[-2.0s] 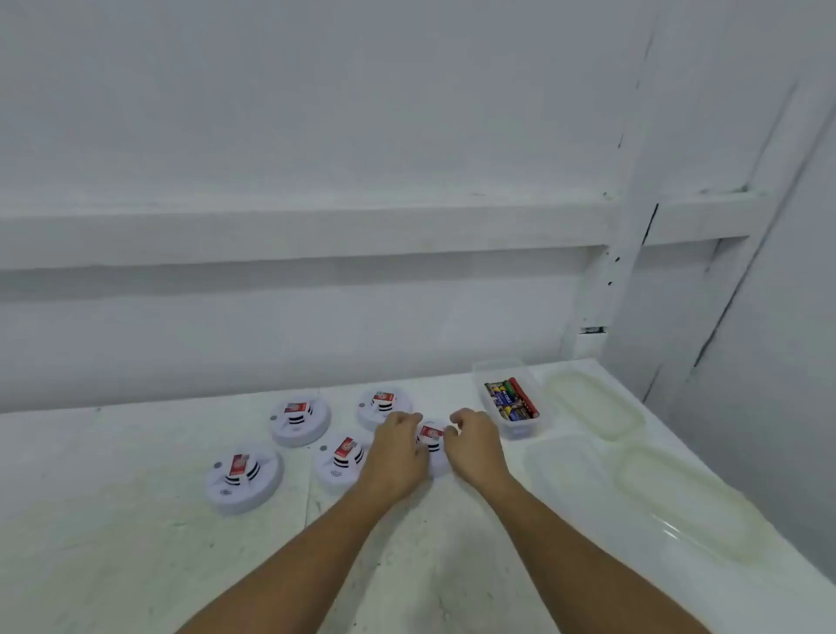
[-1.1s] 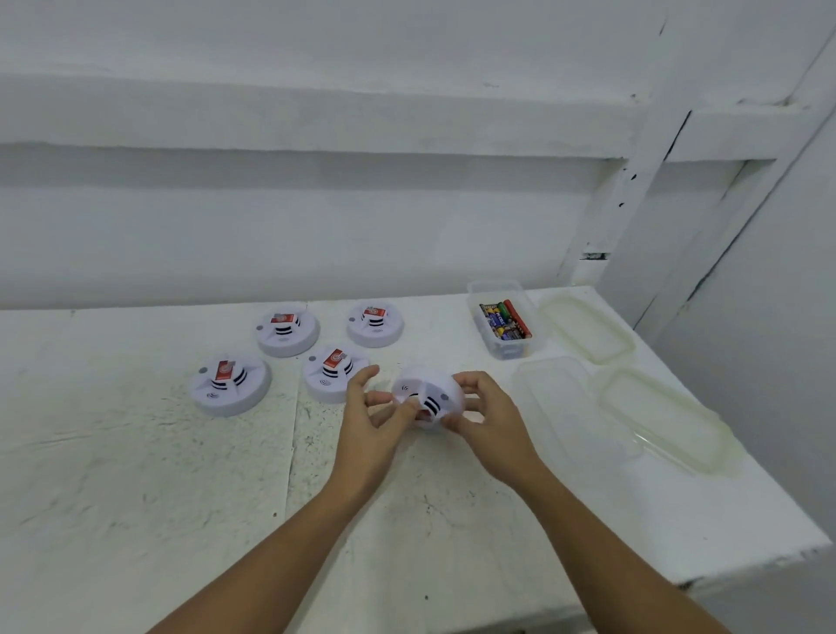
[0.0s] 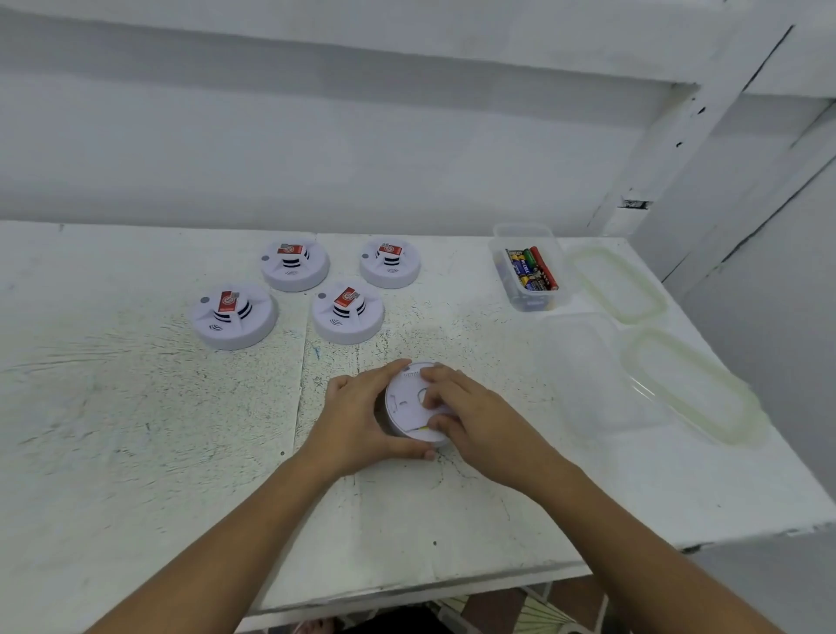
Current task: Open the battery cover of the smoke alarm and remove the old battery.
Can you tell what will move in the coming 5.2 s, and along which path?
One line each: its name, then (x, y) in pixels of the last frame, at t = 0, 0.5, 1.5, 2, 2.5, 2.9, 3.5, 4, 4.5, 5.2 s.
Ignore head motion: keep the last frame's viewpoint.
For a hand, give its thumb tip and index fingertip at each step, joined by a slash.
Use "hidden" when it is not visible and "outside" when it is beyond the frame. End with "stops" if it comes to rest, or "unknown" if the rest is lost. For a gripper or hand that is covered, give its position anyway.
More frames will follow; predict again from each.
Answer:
white plastic battery cover: (423, 397) (421, 401) (469, 342) (481, 346) stops
blue battery: hidden hidden (450, 395) (473, 374) (497, 352) (516, 336) (535, 351) (549, 361) stops
left hand: (443, 454)/(415, 361) (441, 457)/(421, 369) (442, 458)/(420, 353) (450, 438)/(424, 352) stops
right hand: (433, 407)/(427, 400) (433, 413)/(427, 405) (472, 338)/(465, 338) (447, 372)/(444, 374) (440, 370)/(448, 369) (520, 317)/(520, 317) (570, 361)/(556, 362) (587, 310)/(579, 307) (444, 399)/(434, 395) (459, 407)/(437, 399)

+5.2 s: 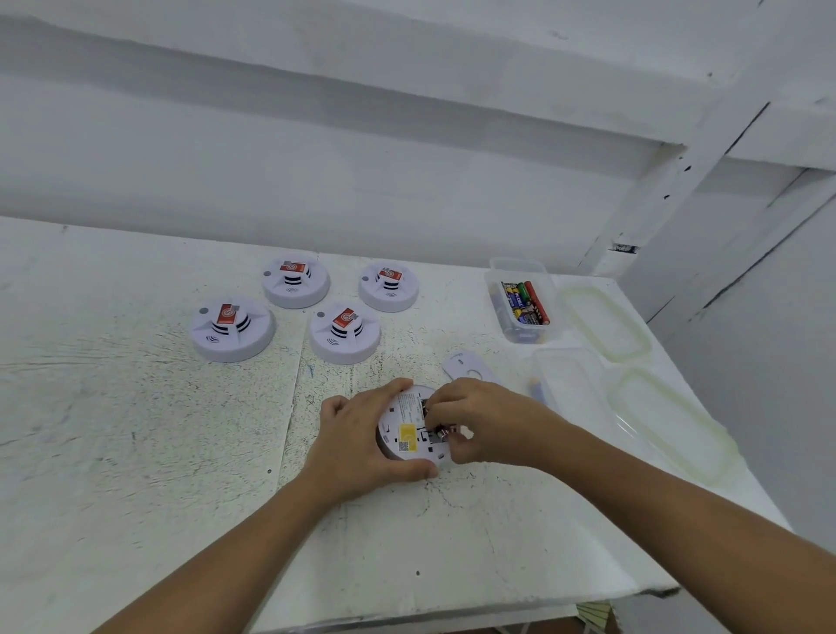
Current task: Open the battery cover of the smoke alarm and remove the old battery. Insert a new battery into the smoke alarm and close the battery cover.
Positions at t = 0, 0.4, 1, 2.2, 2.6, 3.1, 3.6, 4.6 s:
white round smoke alarm: (415, 426) (416, 427) (419, 427) (420, 421) (420, 413) stops
black and silver battery: (432, 424) (432, 417) (568, 343) (549, 391) stops
black and red battery: hidden hidden hidden hidden hidden (510, 285) (524, 272) (425, 399)
left hand: (441, 468)/(414, 380) (441, 472)/(415, 380) (439, 472)/(407, 375) (443, 462)/(409, 372) (446, 453)/(408, 367) stops
right hand: (450, 435)/(429, 425) (460, 428)/(425, 425) (564, 340)/(557, 332) (580, 344)/(579, 359) (544, 286)/(527, 287) (518, 289)/(505, 298) (519, 273)/(521, 266) (430, 408)/(422, 396)

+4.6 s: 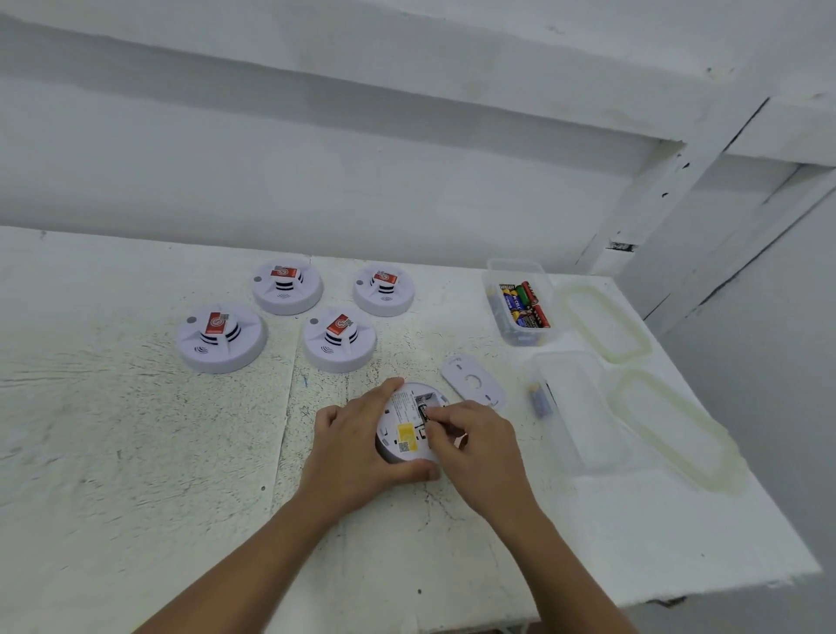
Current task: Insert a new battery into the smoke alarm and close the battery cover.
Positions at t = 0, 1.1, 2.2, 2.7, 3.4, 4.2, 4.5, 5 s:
black and red battery: hidden hidden hidden hidden (507, 283) (513, 282) (453, 370) (441, 406)
left hand: (446, 469)/(407, 376) (435, 461)/(402, 377) (434, 459)/(402, 375) (435, 455)/(402, 372) (437, 455)/(402, 371) (433, 459)/(404, 372) (433, 462)/(408, 375) (444, 465)/(407, 374)
right hand: (429, 420)/(421, 407) (436, 430)/(426, 405) (518, 274)/(502, 280) (527, 319)/(511, 325) (523, 313)/(513, 324) (514, 283)/(520, 271) (448, 371)/(449, 353) (434, 407)/(436, 391)

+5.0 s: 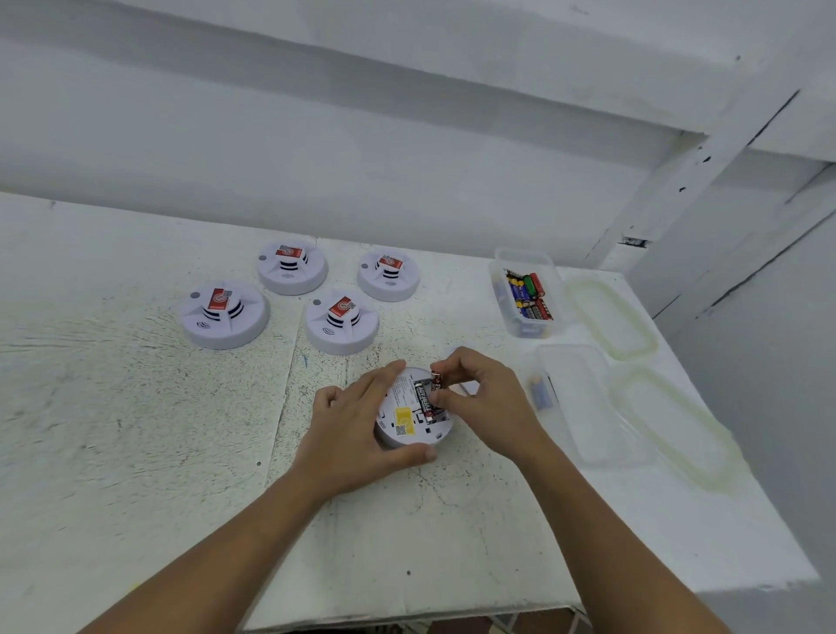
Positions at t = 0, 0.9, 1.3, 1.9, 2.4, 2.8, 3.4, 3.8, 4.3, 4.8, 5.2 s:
white plastic battery cover: (468, 384) (468, 384) (468, 384) (468, 384) (460, 371) (461, 372) (423, 415) (402, 431) (396, 424) (393, 407) (392, 406)
black and red battery: (438, 390) (435, 400) (434, 400) (433, 399) (435, 410) (435, 410) (435, 410) hidden hidden hidden hidden
left hand: (438, 450)/(407, 359) (437, 442)/(402, 361) (436, 441)/(403, 361) (436, 440)/(401, 362) (434, 445)/(400, 360) (436, 448)/(400, 359) (438, 455)/(401, 360) (430, 457)/(396, 362) (429, 459)/(399, 362) (419, 460)/(403, 365) (421, 457)/(406, 368)
right hand: (432, 393)/(435, 376) (426, 384)/(432, 388) (427, 385)/(431, 358) (429, 380)/(425, 379) (472, 356)/(468, 350) (463, 375)/(472, 374) (435, 409)/(433, 396) (426, 425)/(419, 412) (426, 421)/(397, 404) (409, 424)/(386, 401) (404, 422)/(384, 398)

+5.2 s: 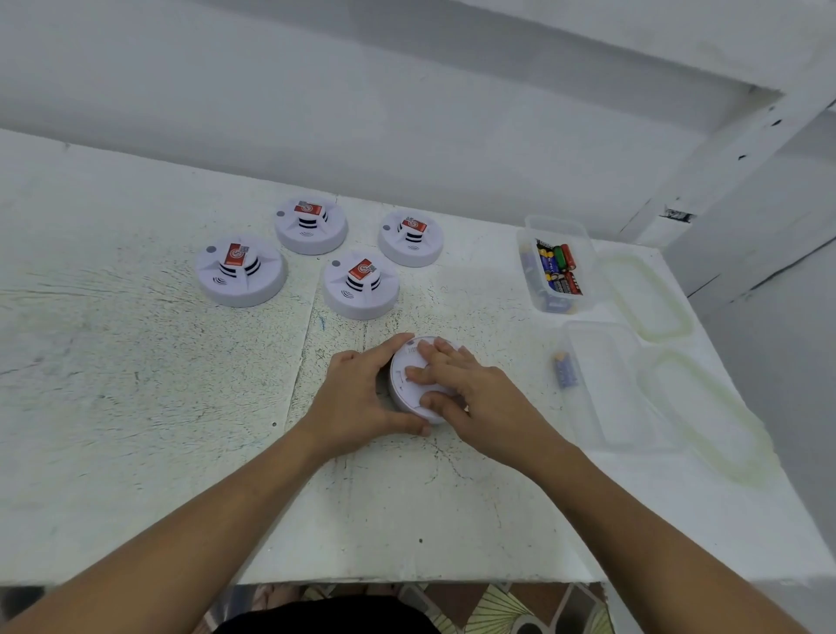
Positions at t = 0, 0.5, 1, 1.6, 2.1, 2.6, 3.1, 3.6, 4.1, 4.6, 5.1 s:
white round smoke alarm: (426, 380) (432, 381) (434, 372) (428, 360) (429, 364) stops
left hand: (440, 430)/(428, 337) (440, 434)/(430, 339) (426, 373)/(420, 344) (392, 366)/(395, 352) (394, 367)/(399, 328) (394, 371)/(401, 334) stops
right hand: (423, 393)/(404, 366) (458, 396)/(427, 353) (448, 411)/(450, 353) (459, 359)/(441, 347) (461, 364)/(444, 351) (462, 366)/(444, 358) (459, 368)/(446, 351) (452, 374)/(447, 349) stops

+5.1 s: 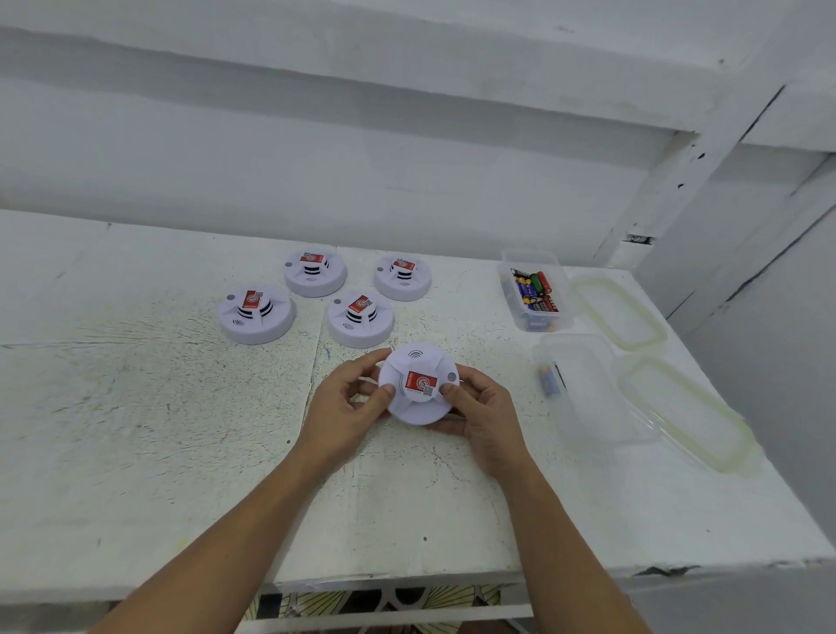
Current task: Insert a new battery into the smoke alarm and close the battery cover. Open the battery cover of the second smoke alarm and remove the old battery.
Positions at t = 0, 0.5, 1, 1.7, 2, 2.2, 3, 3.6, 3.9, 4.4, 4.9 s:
white round smoke alarm: (419, 382) (419, 382) (419, 384) (445, 332) (457, 319) stops
white round smoke alarm: (359, 316) (359, 316) (359, 316) (359, 316) (359, 316) (359, 316) (367, 313) (360, 312) (376, 334) (395, 387) (395, 399)
left hand: (392, 386)/(393, 352) (392, 386)/(392, 351) (392, 386)/(392, 351) (421, 333)/(415, 318) (434, 318)/(430, 304) (437, 313)/(442, 309) (357, 303)/(354, 287) (346, 323)/(339, 304) (354, 315)/(348, 313) (387, 418)/(369, 355) unknown
right hand: (442, 385)/(436, 366) (444, 385)/(435, 367) (444, 384)/(434, 367) (466, 335)/(471, 316) (478, 311)/(482, 303) (481, 308)/(473, 318) (417, 295)/(411, 290) (388, 322)/(385, 302) (404, 317)/(408, 315) (416, 412)/(408, 388) (407, 411)/(401, 394)

